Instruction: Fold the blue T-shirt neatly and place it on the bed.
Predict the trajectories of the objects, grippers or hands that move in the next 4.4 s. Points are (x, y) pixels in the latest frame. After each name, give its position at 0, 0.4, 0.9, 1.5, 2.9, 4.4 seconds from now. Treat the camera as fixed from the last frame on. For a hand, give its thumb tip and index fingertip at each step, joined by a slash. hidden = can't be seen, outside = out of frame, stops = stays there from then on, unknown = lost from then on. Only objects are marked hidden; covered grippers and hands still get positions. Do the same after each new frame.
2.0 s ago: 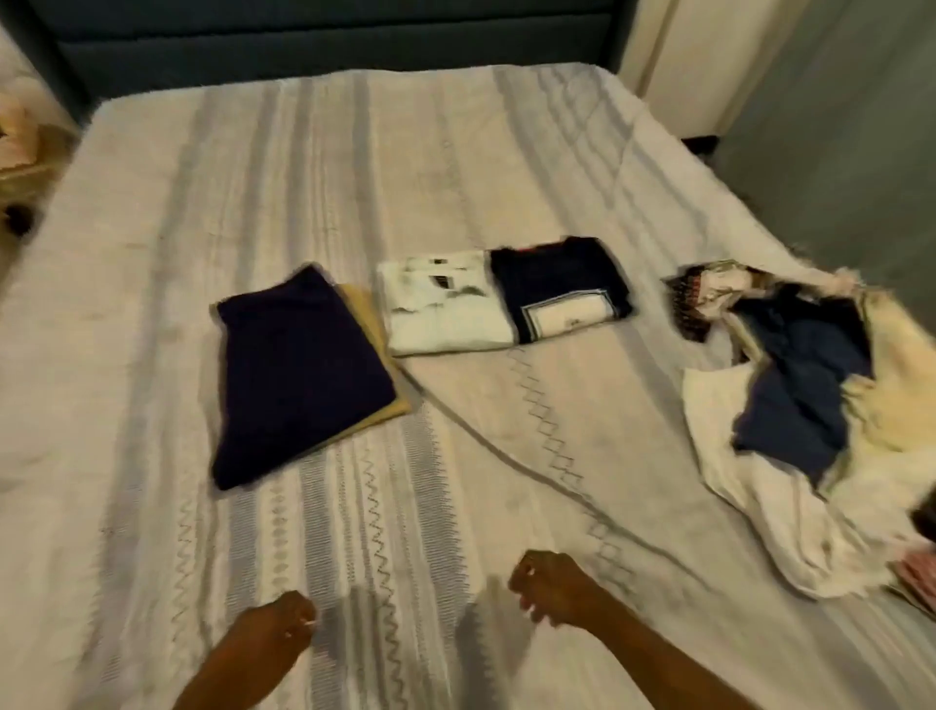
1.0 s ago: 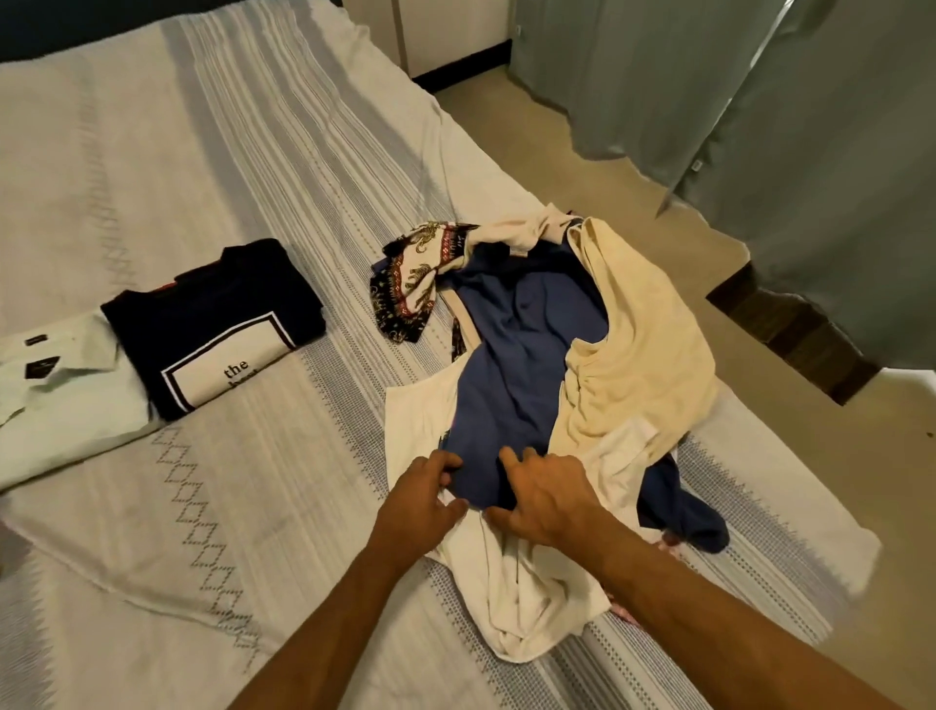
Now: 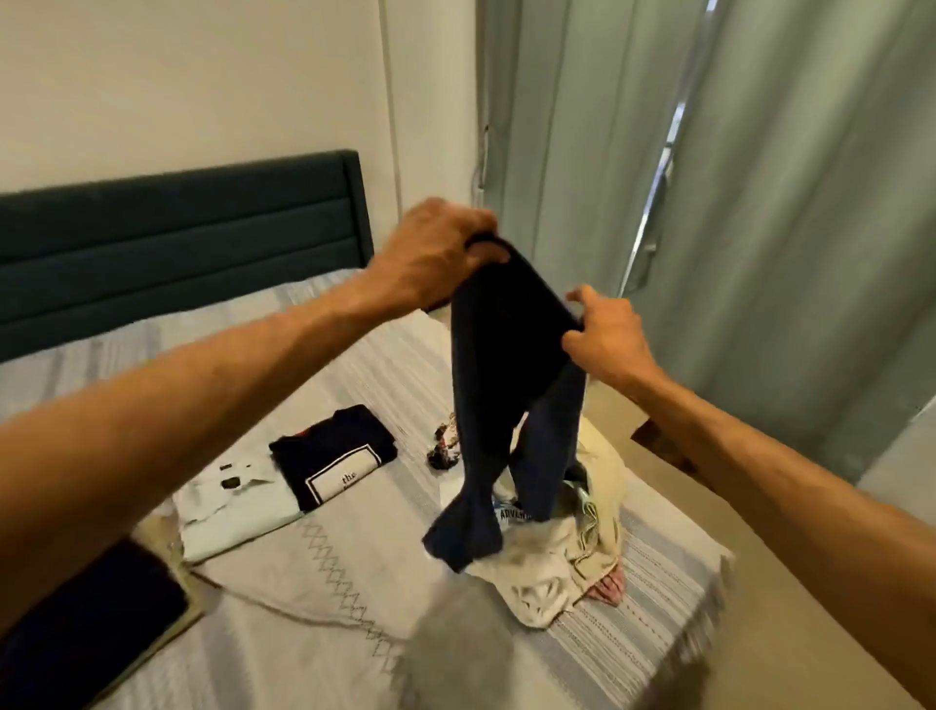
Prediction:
blue T-shirt: (505, 373) (485, 506) (519, 506) (491, 350) (444, 334) outside
left hand: (508, 252)/(496, 253) (304, 232)/(281, 231) (197, 272)/(199, 270) (121, 197)/(133, 188) (248, 256)/(258, 257) outside
right hand: (577, 341)/(567, 321) (693, 449)/(698, 465) (714, 310)/(753, 316) (772, 283)/(784, 278) (604, 252)/(604, 246) outside

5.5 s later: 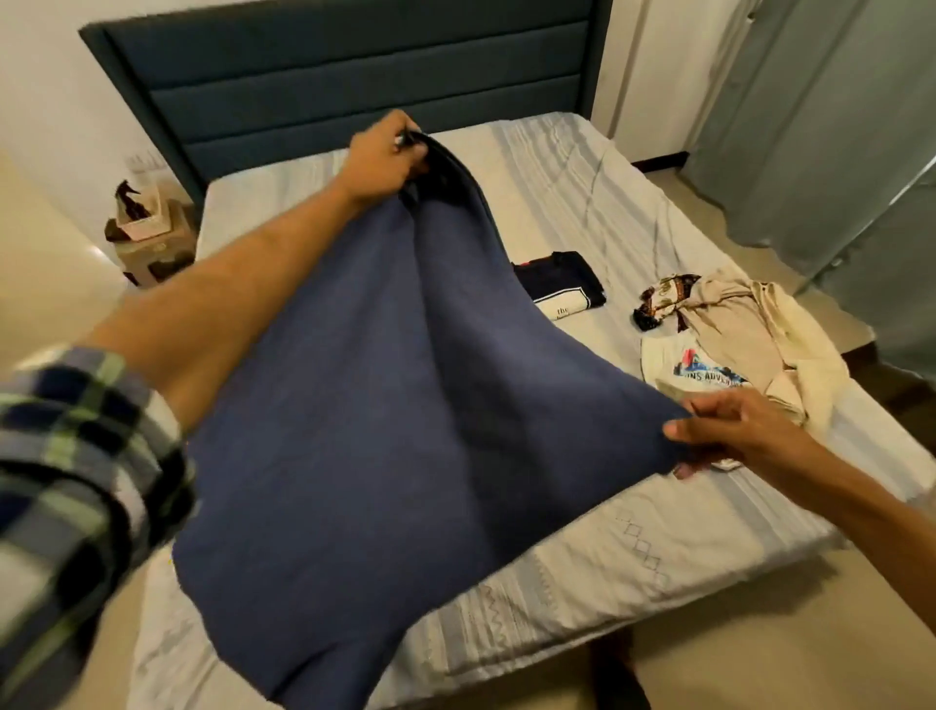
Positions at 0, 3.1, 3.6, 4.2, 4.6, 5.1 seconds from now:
blue T-shirt: (402, 432) (519, 368) (530, 524) (513, 473) (517, 476) (522, 477)
left hand: (438, 170)/(433, 168) (330, 411)/(324, 416) (447, 655)/(428, 686) (388, 546)/(388, 546) (412, 566)/(391, 575) (394, 583)/(395, 597)
right hand: (676, 436)/(670, 444) (740, 365)/(731, 369) (727, 589)/(733, 599) (654, 456)/(665, 461) (662, 482)/(667, 485) (668, 493)/(680, 504)

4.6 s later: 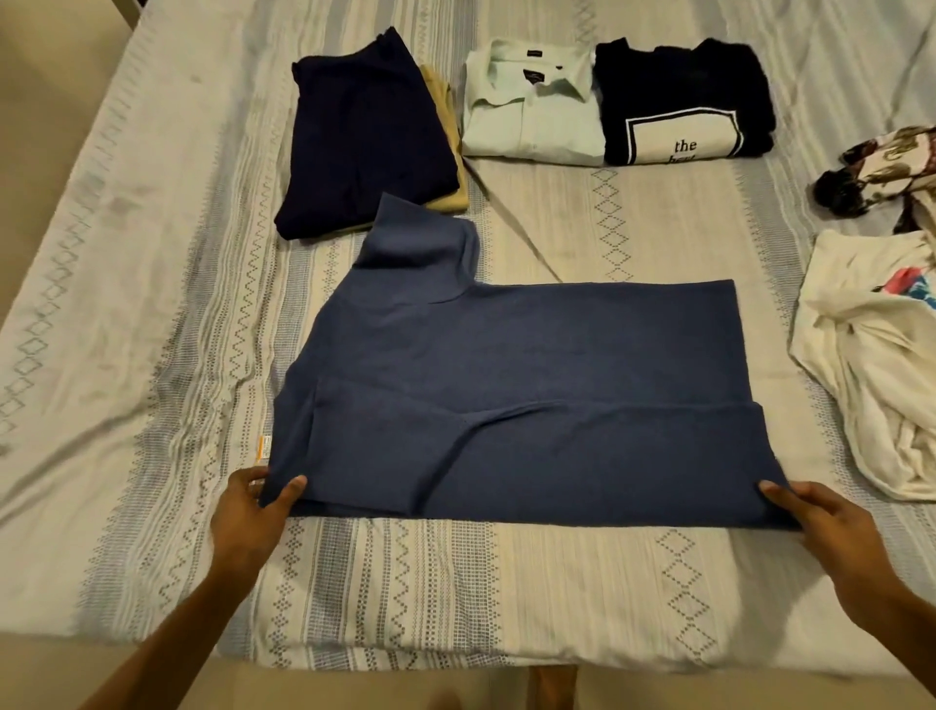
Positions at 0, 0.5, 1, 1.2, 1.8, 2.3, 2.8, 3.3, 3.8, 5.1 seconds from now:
blue T-shirt: (515, 395) (523, 399) (529, 407) (526, 417) (522, 412) (524, 451) (522, 453) (523, 410) (529, 407) (520, 425)
left hand: (299, 477)/(272, 478) (259, 495)/(254, 515) (311, 355)/(297, 353) (346, 316)/(325, 295) (351, 295)/(332, 290) (329, 440)/(311, 421) (322, 447)/(305, 432) (342, 271)/(337, 273) (342, 308)/(326, 282) (287, 517)/(285, 510)
right hand: (769, 488)/(774, 495) (770, 509)/(776, 525) (737, 366)/(749, 334) (696, 314)/(696, 273) (697, 292)/(699, 289) (765, 471)/(736, 419) (773, 467)/(755, 418) (749, 280)/(740, 274) (676, 369)/(682, 342) (758, 540)/(794, 572)

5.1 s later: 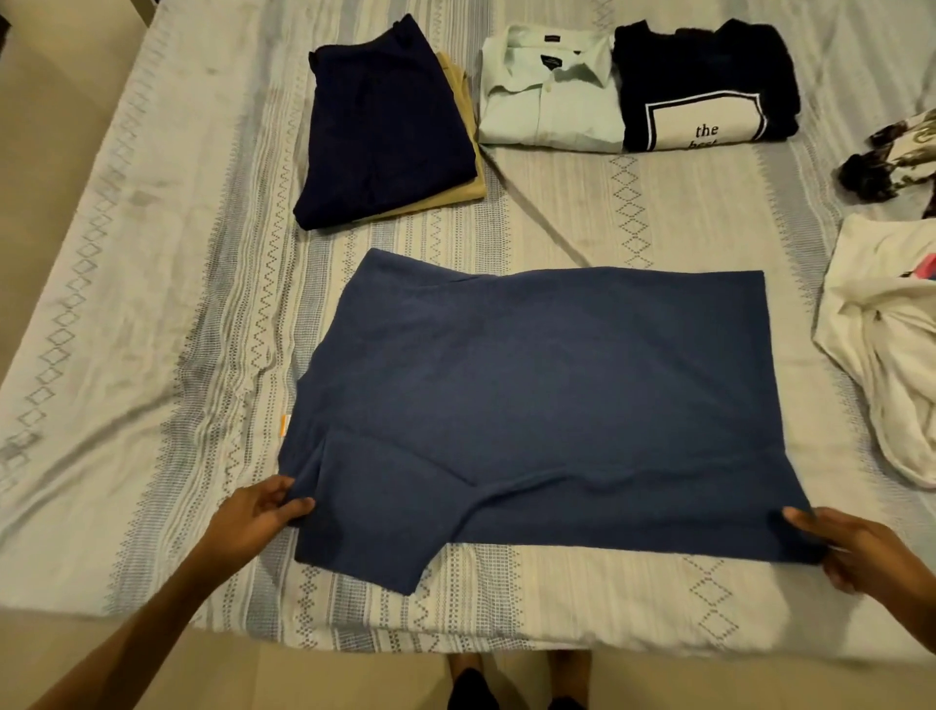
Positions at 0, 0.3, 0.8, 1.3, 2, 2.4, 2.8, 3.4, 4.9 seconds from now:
blue T-shirt: (538, 413) (540, 411) (538, 404) (537, 401) (544, 403) (548, 404) (551, 392) (533, 401) (535, 412)
left hand: (311, 502)/(309, 496) (347, 470)/(345, 446) (341, 442)/(320, 431) (399, 473)/(399, 449) (325, 442)/(367, 415) (319, 418)/(336, 409) (318, 415)/(316, 425) (335, 490)/(332, 462) (402, 244)/(377, 274)
right hand: (782, 526)/(818, 559) (775, 460)/(776, 479) (756, 471)/(780, 469) (747, 452)/(756, 451) (494, 487)/(488, 439) (476, 436)/(475, 427) (475, 428)/(488, 411) (687, 551)/(707, 490) (700, 296)/(700, 285)

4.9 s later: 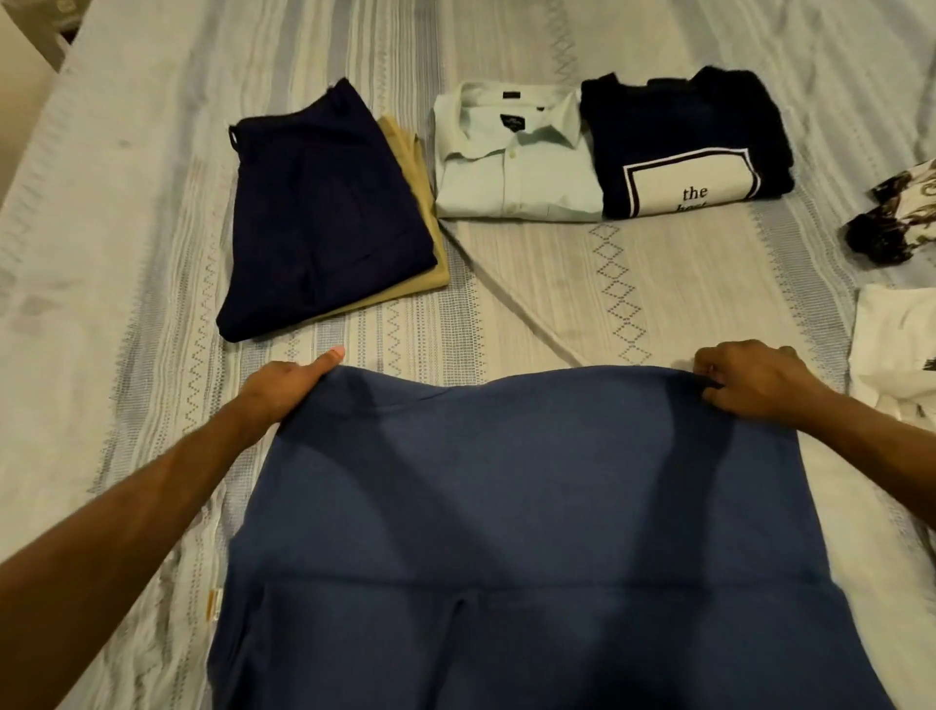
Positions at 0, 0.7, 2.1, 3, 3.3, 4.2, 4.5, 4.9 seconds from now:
blue T-shirt: (529, 549) (546, 594) (543, 599) (528, 603) (534, 596) (534, 596) (528, 597) (562, 643)
left hand: (351, 362)/(325, 390) (308, 608)/(298, 602) (289, 632)/(287, 644) (253, 537)/(261, 537) (46, 651)/(82, 641) (574, 604)/(547, 531) (582, 609)/(547, 533) (541, 672)/(503, 585)
right hand: (712, 395)/(711, 381) (826, 603)/(771, 547) (436, 577)/(448, 584) (525, 659)/(531, 583) (583, 662)/(591, 575) (765, 583)/(807, 533) (785, 568)/(822, 571) (830, 578)/(843, 599)

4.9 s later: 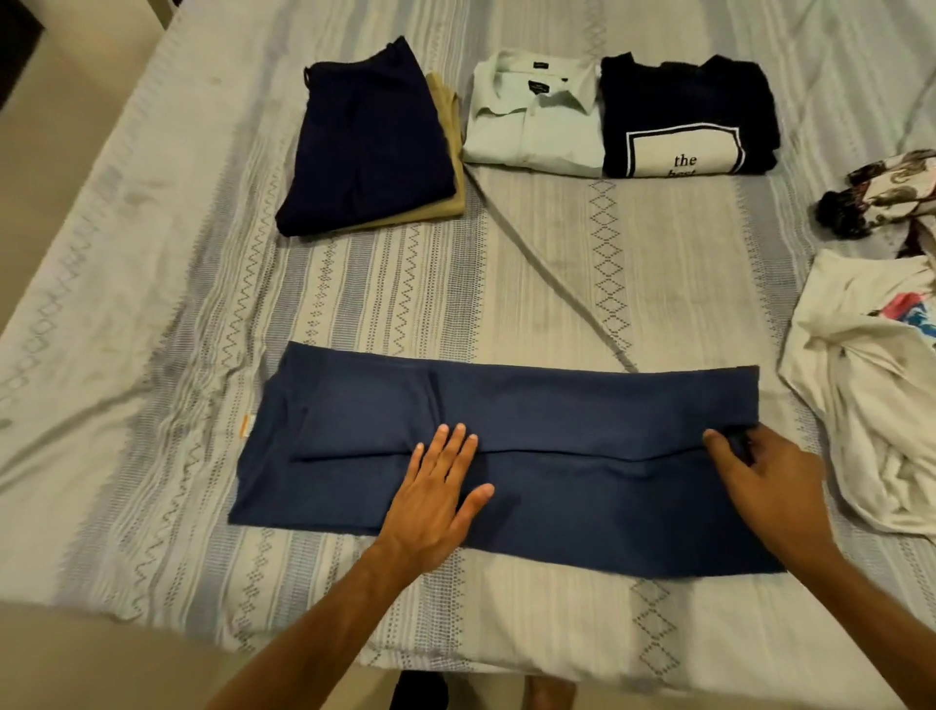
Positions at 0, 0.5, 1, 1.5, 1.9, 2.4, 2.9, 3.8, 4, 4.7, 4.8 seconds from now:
blue T-shirt: (505, 461) (423, 446) (417, 454) (419, 452) (419, 451) (422, 452) (418, 453) (356, 442) (340, 436) stops
left hand: (486, 485)/(469, 433) (393, 396)/(436, 410) (447, 391)/(452, 387) (446, 386)/(445, 378) (426, 405)/(433, 413) (439, 441)/(425, 437) (446, 449)/(440, 405) (216, 382)/(258, 395) (261, 405)/(270, 407) (272, 411)/(246, 401) (271, 410)/(240, 400)
right hand: (714, 431)/(723, 449) (428, 448)/(441, 442) (432, 428)/(444, 414) (438, 417)/(452, 430) (569, 425)/(582, 430) (547, 437)/(556, 443) (531, 423)/(543, 427) (239, 395)/(267, 393) (258, 397)/(272, 396) (323, 416)/(355, 408) (316, 404)/(343, 391)

